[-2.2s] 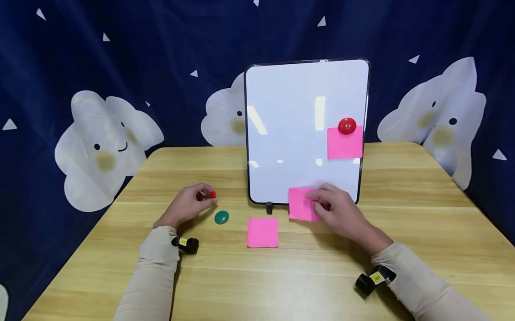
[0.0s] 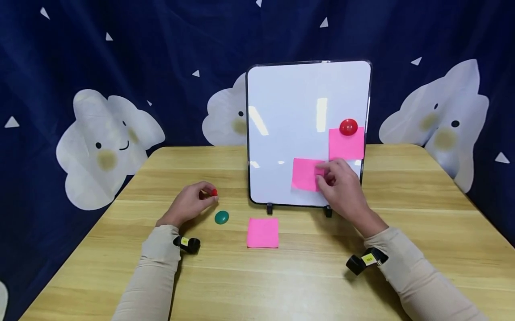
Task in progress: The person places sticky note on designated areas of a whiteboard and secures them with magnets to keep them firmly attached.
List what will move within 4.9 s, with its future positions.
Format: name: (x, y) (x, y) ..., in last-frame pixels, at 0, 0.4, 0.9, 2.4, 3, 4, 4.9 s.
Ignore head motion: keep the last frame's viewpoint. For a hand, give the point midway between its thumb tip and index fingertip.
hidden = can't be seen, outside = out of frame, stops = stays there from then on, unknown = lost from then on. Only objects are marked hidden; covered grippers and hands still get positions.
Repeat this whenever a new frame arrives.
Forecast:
red round magnet: (214, 192) (215, 188) (217, 185) (217, 184) (217, 184) (222, 176) (248, 171)
left hand: (215, 196) (216, 191) (217, 188) (217, 187) (218, 187) (223, 179) (248, 172)

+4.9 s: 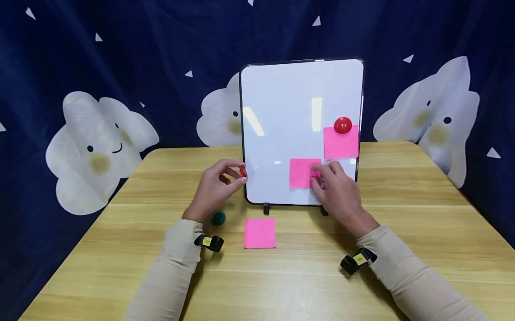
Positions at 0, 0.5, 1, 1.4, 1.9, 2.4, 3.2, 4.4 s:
red round magnet: (243, 171) (258, 168) (269, 166) (281, 164) (294, 163) (299, 161) (302, 160) (305, 160)
left hand: (244, 172) (258, 168) (269, 167) (282, 164) (295, 163) (301, 163) stops

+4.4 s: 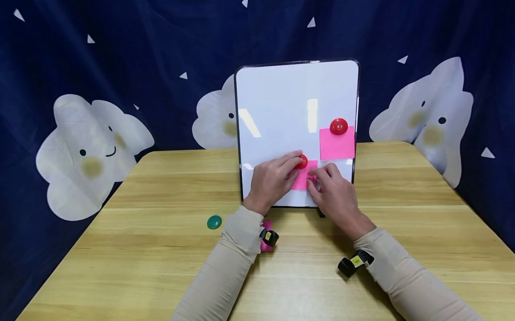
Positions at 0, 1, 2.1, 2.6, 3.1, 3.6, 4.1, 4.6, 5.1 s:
left hand: (301, 165) (297, 169) (268, 187) (261, 192) (249, 196) (236, 202) (228, 206) (222, 208) (219, 212)
right hand: (308, 179) (306, 181) (286, 200) (273, 221) (270, 227) (266, 230) (265, 232) (266, 233) (269, 232)

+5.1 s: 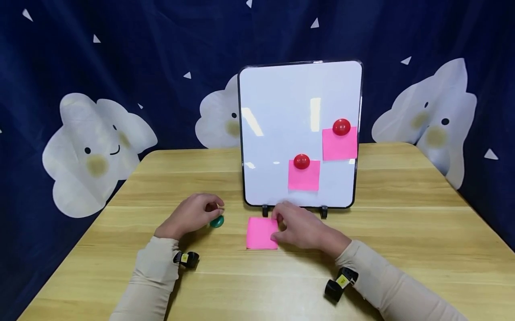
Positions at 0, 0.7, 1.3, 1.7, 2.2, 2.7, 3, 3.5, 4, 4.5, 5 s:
left hand: (221, 211) (221, 212) (221, 217) (220, 220) (219, 223) (216, 224) (215, 224) (214, 224) (214, 221) (216, 218) (219, 217)

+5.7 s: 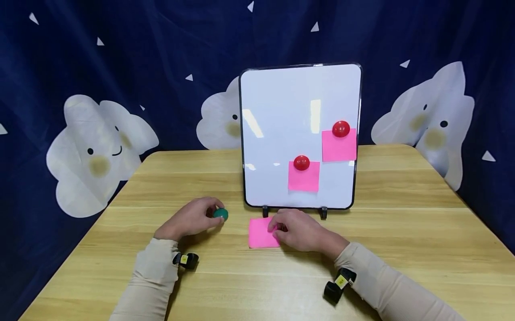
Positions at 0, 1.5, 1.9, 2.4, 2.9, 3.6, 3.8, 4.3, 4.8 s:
pink sticky note: (265, 233) (266, 229) (267, 226) (267, 220) (267, 217) (269, 203) (268, 199) (265, 182) (262, 169)
green round magnet: (220, 215) (220, 208) (219, 208) (220, 207) (221, 206) (222, 202) stops
left hand: (221, 217) (218, 212) (219, 212) (220, 211) (221, 209) (222, 204) stops
right hand: (270, 235) (274, 227) (274, 225) (275, 220) (275, 215) (279, 199) (277, 196) (275, 179) (272, 167)

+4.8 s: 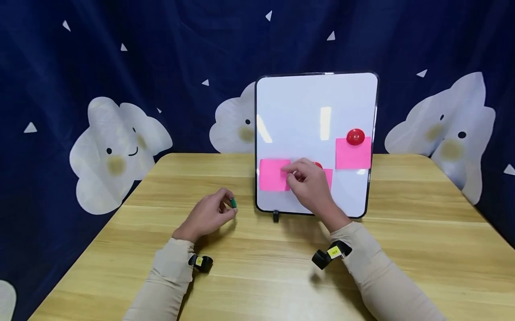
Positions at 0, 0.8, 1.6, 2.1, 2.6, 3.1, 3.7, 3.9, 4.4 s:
pink sticky note: (275, 175) (272, 164) (271, 162) stops
green round magnet: (233, 203) (233, 204) (234, 201) (234, 189) (238, 174) (243, 160) (256, 153) (259, 149) (266, 145)
left hand: (234, 207) (235, 207) (234, 205) (234, 192) (239, 176) (243, 161) (256, 152) (260, 149) (266, 145)
right hand: (285, 173) (279, 162) (277, 162) stops

